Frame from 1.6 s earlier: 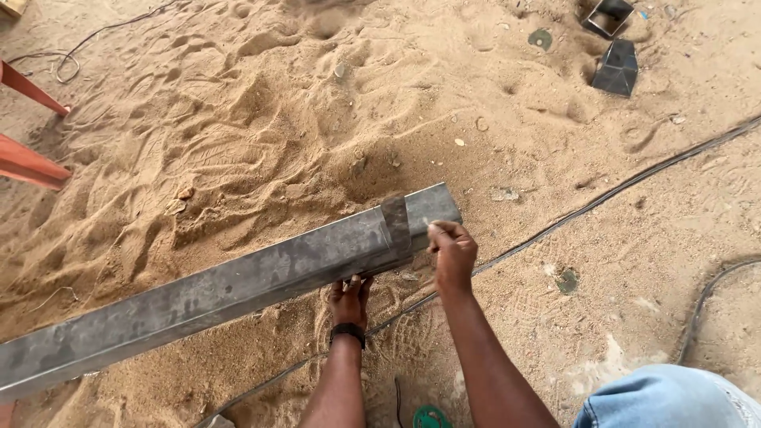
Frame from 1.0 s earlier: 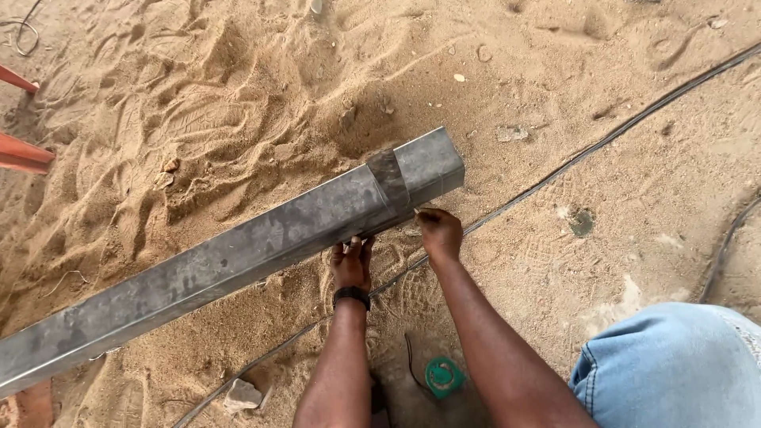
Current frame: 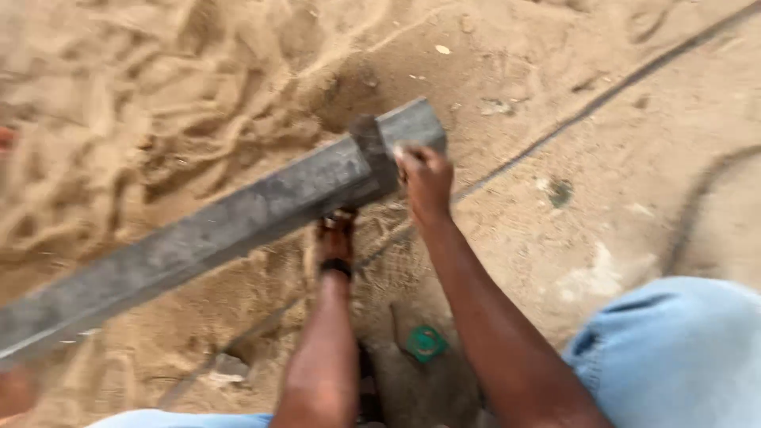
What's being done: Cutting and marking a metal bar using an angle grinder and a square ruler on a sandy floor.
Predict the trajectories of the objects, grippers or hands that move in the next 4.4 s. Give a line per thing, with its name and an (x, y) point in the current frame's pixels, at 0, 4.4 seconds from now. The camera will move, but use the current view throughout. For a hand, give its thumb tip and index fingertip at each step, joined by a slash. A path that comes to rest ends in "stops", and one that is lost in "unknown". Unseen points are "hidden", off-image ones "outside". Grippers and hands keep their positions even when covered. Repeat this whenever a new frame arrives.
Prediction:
long gray square metal bar: (226, 228) (247, 230)
dark metal square ruler: (377, 160) (622, 311)
thin white chalk stick: (397, 152) (656, 293)
left hand: (341, 213)/(330, 203) (252, 269)/(232, 196)

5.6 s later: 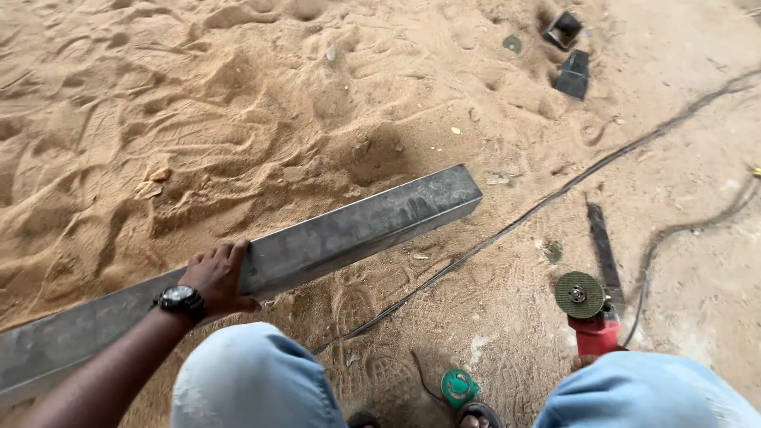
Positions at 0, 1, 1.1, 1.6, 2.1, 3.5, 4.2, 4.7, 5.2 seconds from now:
long gray square metal bar: (256, 269) (246, 284) stops
red and black angle grinder: (594, 333) (580, 276) (591, 262) (578, 190) (540, 171) (530, 232) (529, 231) (526, 230) (524, 226)
left hand: (259, 310)/(242, 241) (547, 347)/(549, 316) (573, 345)/(567, 302) (558, 280)/(536, 214) (567, 262)/(530, 220) (542, 223)/(551, 238) (537, 220)/(550, 235) (531, 216)/(544, 232) (527, 213)/(540, 227)
right hand: (587, 344)/(590, 344) (568, 296)/(563, 290) (581, 271)/(572, 269) (571, 199)/(569, 198) (521, 182)/(527, 175) (533, 245)/(533, 244) (529, 243)/(528, 245) (525, 240)/(524, 243) (523, 240)/(523, 240)

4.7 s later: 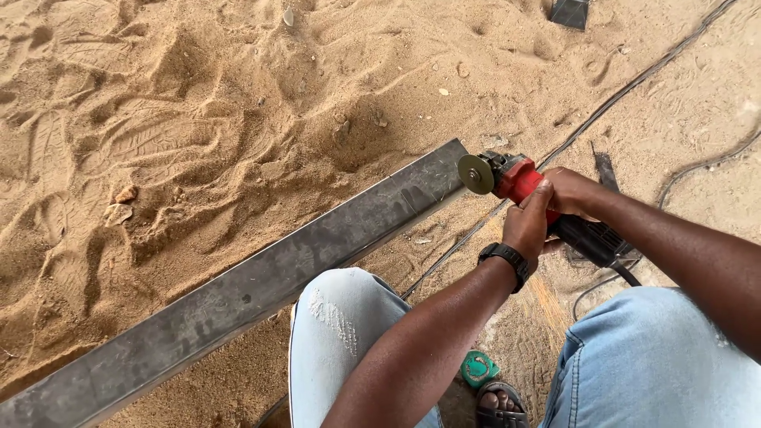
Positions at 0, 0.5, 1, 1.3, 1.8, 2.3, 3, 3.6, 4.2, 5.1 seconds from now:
red and black angle grinder: (535, 195) (532, 191) (529, 189) (529, 188) (528, 185) (527, 182) (524, 175) (518, 171) (514, 170) (534, 188)
left hand: (541, 183)/(555, 196) (537, 181)/(551, 192) (533, 178)/(547, 190) (534, 176)/(543, 191) (530, 174)/(540, 189) (526, 169)/(534, 185) (521, 161)/(533, 177) (514, 157)/(525, 172) (507, 157)/(518, 174) (538, 176)/(542, 189)
right hand: (533, 203)/(531, 206) (531, 204)/(530, 203) (526, 197)/(529, 200) (530, 199)/(530, 198) (524, 193)/(527, 195) (520, 189)/(523, 191) (516, 183)/(520, 183) (509, 175)/(515, 178) (504, 174)/(508, 176) (524, 193)/(530, 200)

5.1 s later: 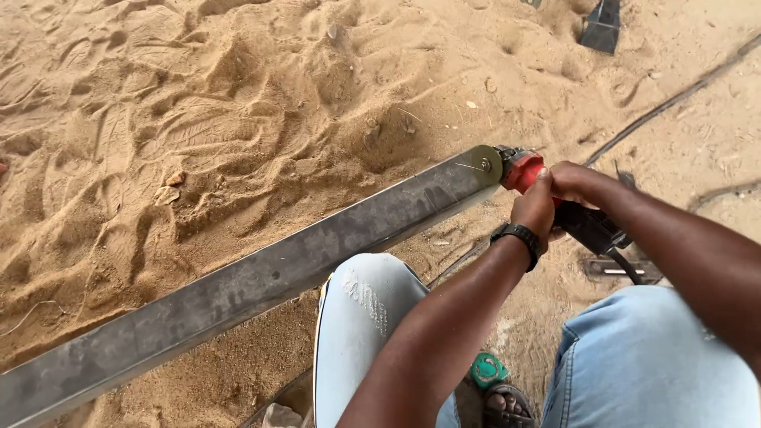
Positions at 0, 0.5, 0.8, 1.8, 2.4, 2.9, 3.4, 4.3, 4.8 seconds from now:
red and black angle grinder: (541, 185) (551, 198) (553, 200) (546, 195) (533, 184) (525, 179) (538, 196) (547, 203) (541, 194)
left hand: (543, 171)/(549, 186) (554, 188)/(561, 199) (557, 190)/(565, 202) (545, 184)/(551, 198) (531, 171)/(537, 188) (523, 164)/(528, 181) (538, 183)/(540, 202) (547, 192)/(552, 212) (541, 182)/(545, 201)
right hand: (532, 190)/(538, 198) (546, 203)/(549, 209) (546, 205)/(548, 209) (538, 203)/(544, 204) (525, 187)/(531, 191) (515, 181)/(519, 184) (528, 199)/(533, 204) (543, 214)/(548, 214) (532, 200)/(539, 204)

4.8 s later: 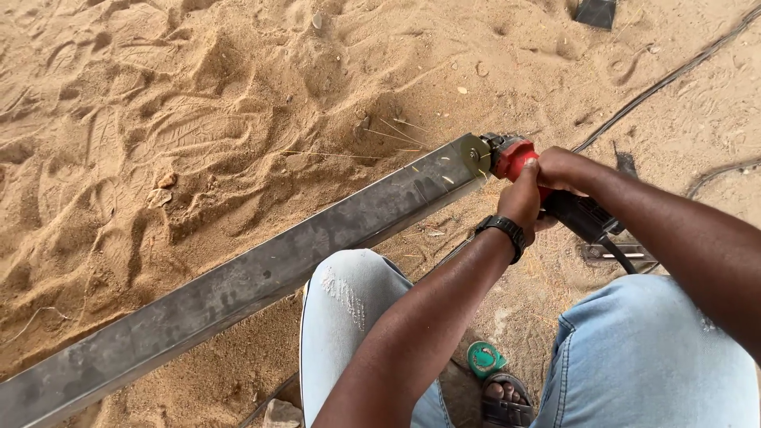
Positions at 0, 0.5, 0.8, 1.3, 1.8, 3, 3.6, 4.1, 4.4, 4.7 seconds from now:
red and black angle grinder: (533, 172) (531, 170) (530, 170) (531, 170) (528, 167) (523, 166) (520, 167) (560, 144) (577, 146) (567, 148)
left hand: (530, 160)/(537, 180) (526, 160)/(532, 177) (526, 157)/(534, 178) (526, 160)/(535, 180) (522, 156)/(533, 176) (518, 155)/(529, 169) (515, 154)/(524, 173) (600, 237)/(568, 173) (596, 214)/(592, 185) (593, 242)/(570, 219)
right hand: (524, 179)/(533, 183) (528, 179)/(531, 179) (526, 180)/(531, 181) (525, 180)/(532, 180) (523, 174)/(531, 177) (517, 169)/(526, 171) (511, 168)/(524, 172) (536, 157)/(552, 150) (552, 156)/(570, 152) (547, 167)/(568, 159)

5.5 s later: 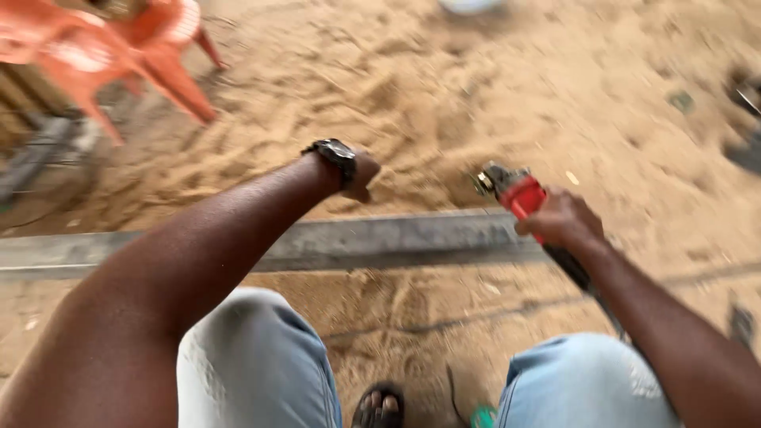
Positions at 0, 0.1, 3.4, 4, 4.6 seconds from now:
red and black angle grinder: (537, 214) (526, 215) (553, 305) (621, 256) (566, 221)
left hand: (367, 206)/(359, 186) (330, 192)/(316, 174) unknown
right hand: (523, 235)/(543, 207) (509, 235)/(531, 212) (519, 320)/(567, 311) (580, 259)/(619, 256) (547, 211)/(566, 213)

